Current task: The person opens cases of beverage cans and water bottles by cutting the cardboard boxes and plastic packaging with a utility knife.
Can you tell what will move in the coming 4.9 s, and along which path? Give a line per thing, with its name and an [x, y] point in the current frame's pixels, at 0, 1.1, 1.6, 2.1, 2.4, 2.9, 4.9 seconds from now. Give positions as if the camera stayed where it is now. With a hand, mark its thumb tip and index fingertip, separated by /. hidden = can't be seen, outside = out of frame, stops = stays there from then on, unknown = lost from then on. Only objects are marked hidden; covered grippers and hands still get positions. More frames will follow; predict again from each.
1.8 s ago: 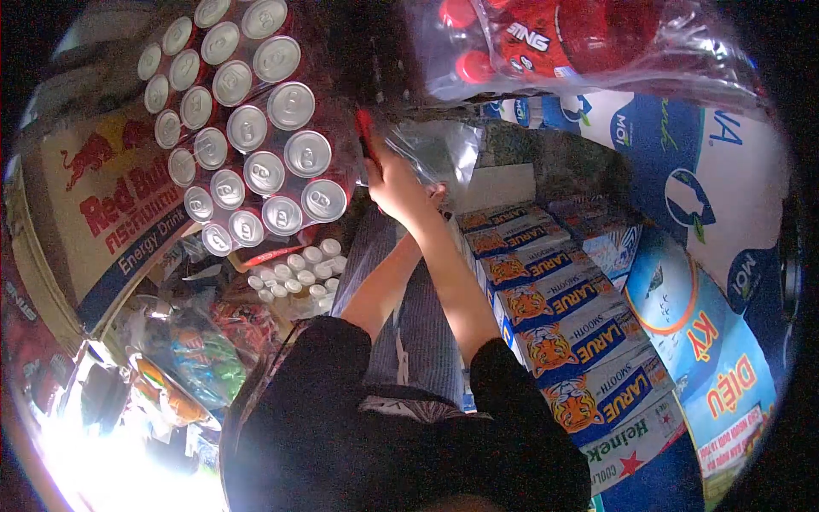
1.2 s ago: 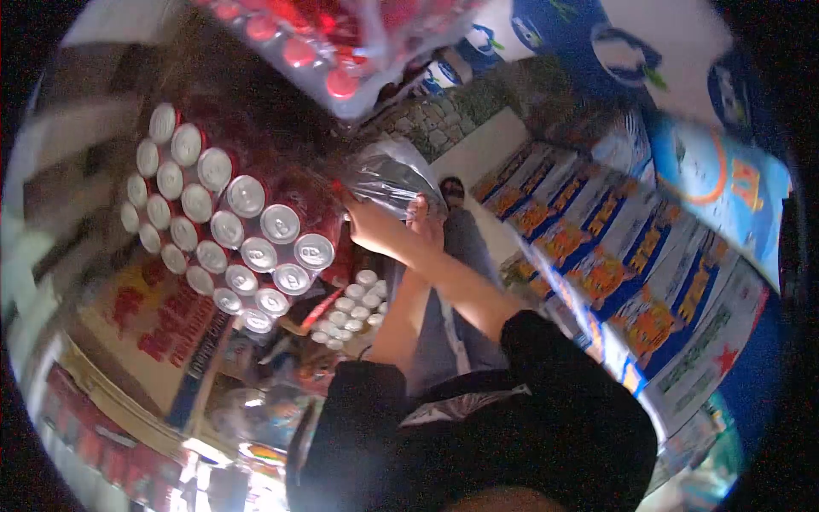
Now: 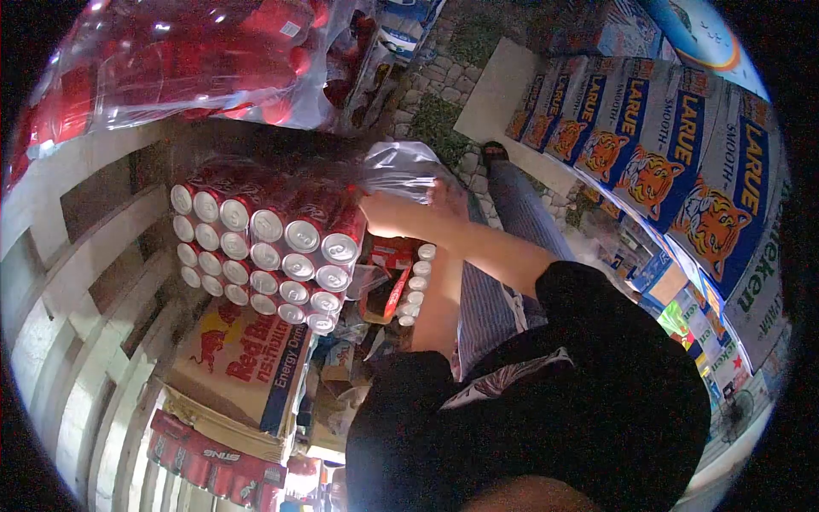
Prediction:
red utility knife: [354, 193] [380, 195] [386, 213] [379, 207] [410, 228] [525, 216] [559, 229]
piece of clear plastic wrap: [402, 170] [417, 174] [410, 161] [411, 155] [475, 164] [455, 184] hidden
left hand: [432, 186]/[436, 188] [447, 201]/[451, 197] [456, 179]/[453, 178] [453, 167]/[451, 165] [518, 184]/[517, 181] [499, 221]/[497, 216] [351, 333]/[353, 326]
right hand: [368, 217]/[364, 207] [392, 224]/[385, 191] [394, 229]/[391, 200] [390, 231]/[384, 199] [411, 240]/[406, 210] [528, 243]/[527, 216] [565, 245]/[569, 235]

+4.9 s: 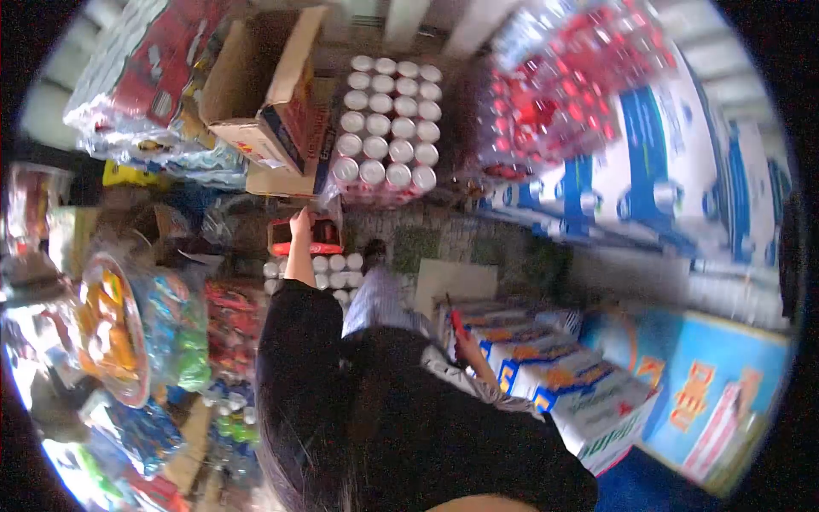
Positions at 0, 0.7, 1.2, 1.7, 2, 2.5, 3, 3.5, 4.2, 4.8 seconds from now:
red utility knife: [457, 325] [406, 247] [340, 140] [347, 120] [336, 128] [341, 134] [341, 133] [342, 136] [335, 139] [334, 144]
piece of clear plastic wrap: [329, 192] [342, 168] [345, 175] [347, 176] [348, 175] [345, 178] [345, 179] [342, 182] [330, 187] [325, 214]
left hand: [306, 205]/[311, 207] [339, 134]/[336, 127] [329, 143]/[324, 134] [319, 131]/[317, 123] [321, 133]/[316, 126] [316, 137]/[315, 128] [320, 136]/[314, 129] [321, 139]/[312, 133] [308, 147]/[305, 138] [303, 185]/[302, 181]
right hand: [452, 336]/[455, 337] [410, 262]/[408, 256] [332, 135]/[336, 133] [330, 122]/[325, 118] [320, 124]/[308, 117] [331, 125]/[315, 118] [324, 132]/[314, 122] [327, 129]/[315, 122] [323, 137]/[315, 130] [319, 145]/[326, 143]

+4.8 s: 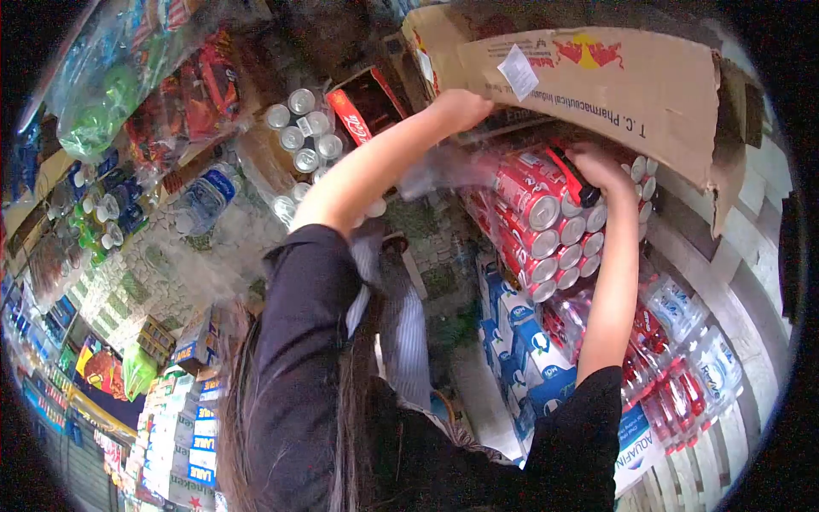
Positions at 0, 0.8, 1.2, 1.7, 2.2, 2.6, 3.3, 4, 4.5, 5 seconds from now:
red utility knife: [571, 175] [562, 166] [562, 165] [557, 223] [539, 309] [472, 304] [465, 320] [472, 315] stops
piece of clear plastic wrap: [445, 169] [474, 252] [477, 283] [409, 333] [266, 348] [227, 350] [188, 351] hidden hidden hidden
left hand: [477, 117]/[480, 112] [451, 235]/[442, 234] [443, 282]/[439, 280] [383, 347]/[380, 342] [265, 372]/[271, 367] [225, 371]/[229, 371] [198, 375]/[213, 365] [248, 351]/[248, 344] [260, 348]/[263, 342] [258, 335]/[261, 328]
right hand: [566, 153]/[564, 153] [569, 147]/[568, 148] [565, 142]/[563, 143] [568, 234]/[563, 211] [536, 330]/[537, 306] [470, 321]/[474, 300] [463, 336]/[469, 317] [467, 322]/[469, 317] [459, 323]/[465, 315] [458, 327]/[467, 318]

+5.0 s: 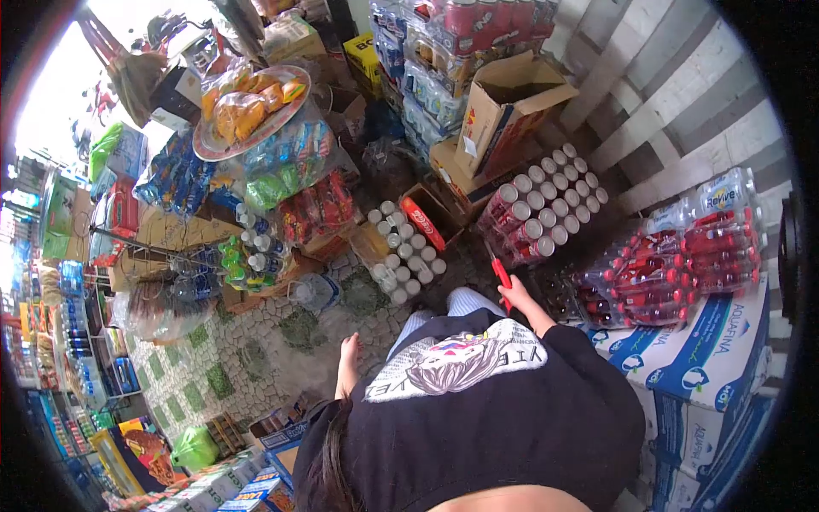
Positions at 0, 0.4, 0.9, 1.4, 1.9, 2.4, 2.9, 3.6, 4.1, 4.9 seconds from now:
red utility knife: [502, 275] [497, 193] [487, 158] stops
left hand: [355, 332]/[358, 337] [365, 334]/[368, 339] [390, 330]/[393, 335] [388, 332]/[389, 337] [387, 332]/[389, 337] [386, 328]/[387, 333] [387, 327]/[389, 331] [391, 319]/[391, 323] [390, 321]/[393, 325] [389, 315]/[391, 319]
right hand: [498, 287]/[503, 282] [501, 208]/[498, 184] [491, 171]/[487, 152] [492, 174]/[488, 155] [489, 174]/[487, 154] [493, 170]/[488, 151] [502, 166]/[491, 149] [507, 161]/[487, 148] [498, 168]/[490, 152] [496, 167]/[487, 150]

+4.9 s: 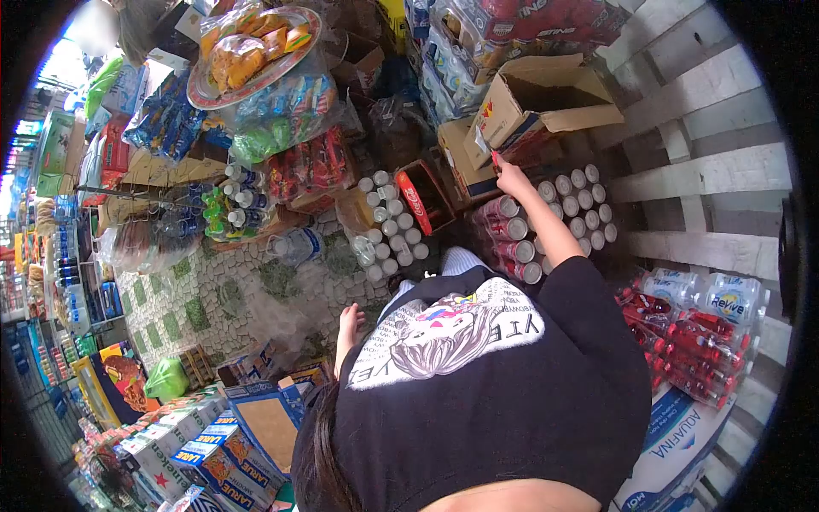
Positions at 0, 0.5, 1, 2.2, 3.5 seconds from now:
red utility knife: [496, 159] [496, 155] [501, 155] [533, 198] [538, 198]
small white paper label: [481, 141] [481, 141] [481, 141] [477, 137] [354, 246]
left hand: [355, 302]/[357, 304] [361, 290]/[362, 294] [378, 276]/[379, 280] [477, 137]/[474, 141] [349, 253]/[351, 254]
right hand: [503, 176]/[498, 154] [510, 173]/[497, 149] [516, 173]/[499, 149] [538, 217]/[540, 192] [540, 212]/[541, 192]

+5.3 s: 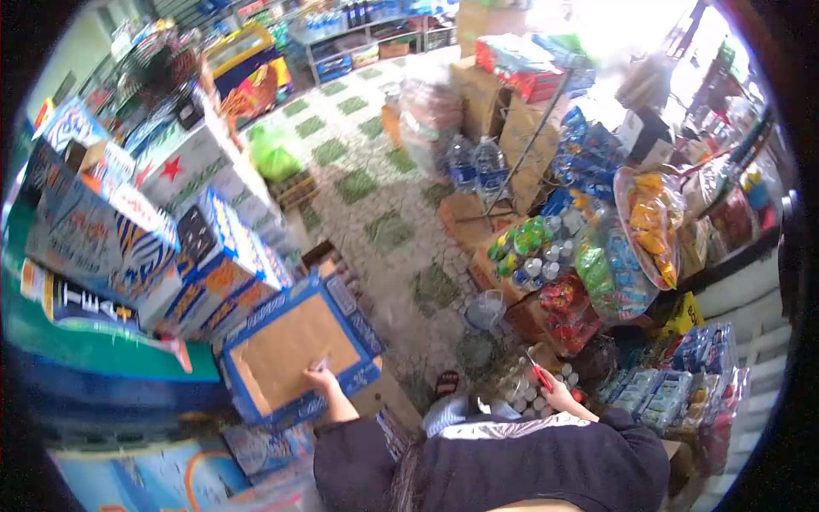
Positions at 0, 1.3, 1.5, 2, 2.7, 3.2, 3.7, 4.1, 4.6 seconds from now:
red utility knife: [544, 378] [530, 371] [527, 374] [518, 356] [424, 295] [386, 375] [342, 431] [278, 447] [265, 498]
left hand: [319, 361]/[310, 363] [353, 352]/[315, 354] [352, 352]/[313, 354] [347, 376]/[330, 377] [403, 433]/[401, 435] [454, 457]/[451, 456] [447, 495]/[446, 493] [456, 509]/[455, 505] outside
right hand: [543, 389]/[543, 367] [534, 388]/[532, 366] [531, 388]/[529, 369] [513, 342]/[510, 331] [417, 295]/[428, 297] [383, 376]/[386, 376] [345, 435]/[340, 431] [288, 452]/[260, 440] [278, 504]/[265, 493]

